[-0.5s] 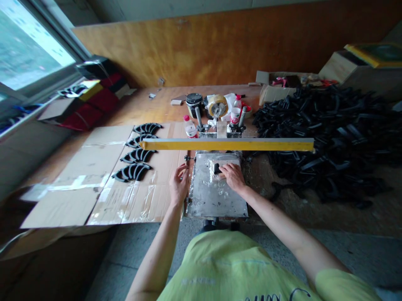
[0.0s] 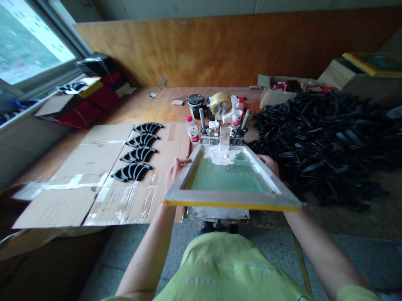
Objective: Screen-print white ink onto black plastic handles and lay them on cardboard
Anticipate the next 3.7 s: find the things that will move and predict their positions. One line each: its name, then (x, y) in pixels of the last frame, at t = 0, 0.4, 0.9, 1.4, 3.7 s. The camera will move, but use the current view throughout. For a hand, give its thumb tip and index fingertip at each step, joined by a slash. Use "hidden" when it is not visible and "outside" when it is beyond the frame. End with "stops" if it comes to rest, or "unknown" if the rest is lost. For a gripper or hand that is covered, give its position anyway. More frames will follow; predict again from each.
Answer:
screen-printing frame with yellow edge: (227, 176) (224, 184) (224, 184) (224, 184) (226, 179)
small ink squeegee: (224, 138) (223, 153) (215, 174) (218, 158) (224, 135)
left hand: (180, 160)/(190, 162) (198, 183)/(194, 175) (198, 183)/(196, 177) (196, 182)/(194, 176) (181, 164)/(193, 165)

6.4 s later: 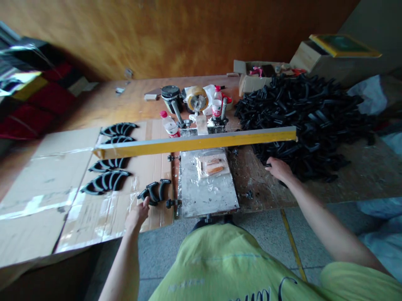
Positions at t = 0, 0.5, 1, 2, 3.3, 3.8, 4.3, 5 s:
screen-printing frame with yellow edge: (202, 141) (209, 138) (211, 175) (209, 178) (202, 142) (202, 142) (202, 142) (205, 173)
small ink squeegee: (202, 125) (202, 125) (202, 125) (197, 171) (203, 126) stops
black plastic handle: (269, 166) (207, 165) hidden hidden (197, 171) (140, 209) (138, 208) (134, 207)
black plastic handle: hidden hidden hidden hidden hidden (287, 159) (226, 159) hidden
right hand: (266, 168)/(265, 165) (216, 166)/(210, 164) unknown

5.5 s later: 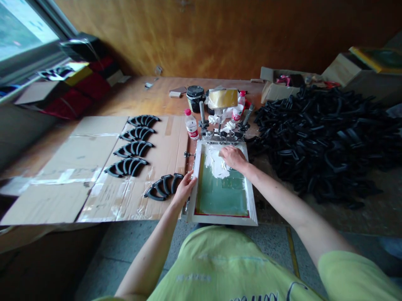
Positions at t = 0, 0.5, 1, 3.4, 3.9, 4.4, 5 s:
small ink squeegee: (222, 154) (219, 168) (223, 137) (223, 137) (224, 150) (223, 167) (228, 135)
left hand: (197, 178)/(195, 172) (196, 178)/(195, 172) (186, 165)/(191, 162) (186, 167)/(193, 167) (196, 179)/(194, 171) (196, 179)/(194, 173) (189, 170)/(192, 167)
right hand: (224, 157)/(222, 156) (223, 170)/(220, 170) (229, 134)/(231, 119) (254, 154)/(250, 146) (226, 152)/(225, 151) (226, 169)/(224, 170) (226, 138)/(224, 125)

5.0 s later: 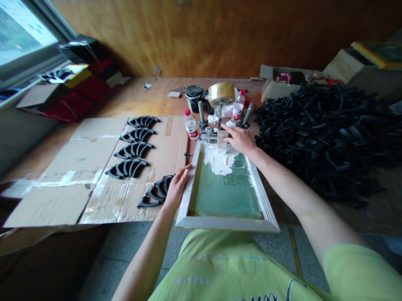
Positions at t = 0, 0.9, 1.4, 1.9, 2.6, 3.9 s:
screen-printing frame with yellow edge: (225, 182) (233, 136) stops
black plastic handle: (175, 182) (175, 182) (175, 182) (175, 182) (174, 179) (170, 163)
black plastic handle: hidden (225, 168) (207, 192) (175, 207) (147, 216) (143, 210)
left hand: (189, 171)/(192, 168) (229, 191)/(230, 194) (215, 200)/(216, 196) (176, 212)/(180, 206) (144, 212)/(150, 217) (143, 205)/(147, 218)
right hand: (226, 138)/(224, 124) (233, 168)/(230, 167) (217, 217)/(211, 213) (185, 228)/(179, 224) (163, 190)/(166, 187) (165, 173)/(168, 172)

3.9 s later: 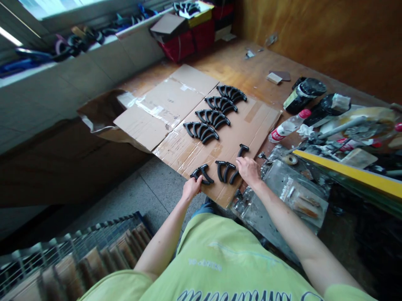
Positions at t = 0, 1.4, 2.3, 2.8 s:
black plastic handle: (234, 175) (231, 173) (199, 153) (199, 153)
black plastic handle: (225, 171) (225, 168) (196, 148) (196, 148)
black plastic handle: (219, 171) (219, 164) (191, 145) (191, 145)
black plastic handle: (206, 174) (212, 163) (186, 143) (186, 143)
black plastic handle: (199, 177) (204, 163) (179, 143) (179, 143)
left hand: (203, 175)/(200, 188) (227, 180)/(222, 171) (232, 160)/(229, 155) (242, 155)/(238, 157)
right hand: (237, 162)/(237, 160) (242, 174)/(238, 172) (262, 195)/(257, 191) (288, 223)/(281, 217)

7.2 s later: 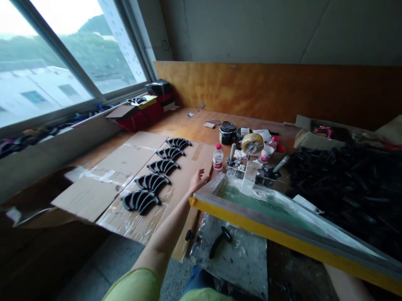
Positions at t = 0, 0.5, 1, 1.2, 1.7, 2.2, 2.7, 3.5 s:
clear bottle with red cap: (218, 158) (213, 178) (206, 208) (202, 225) (245, 252) (240, 249) (194, 203) (219, 158)
white tissue: hidden hidden (274, 251) (271, 253) (276, 266) (268, 253) (251, 246) (255, 278)

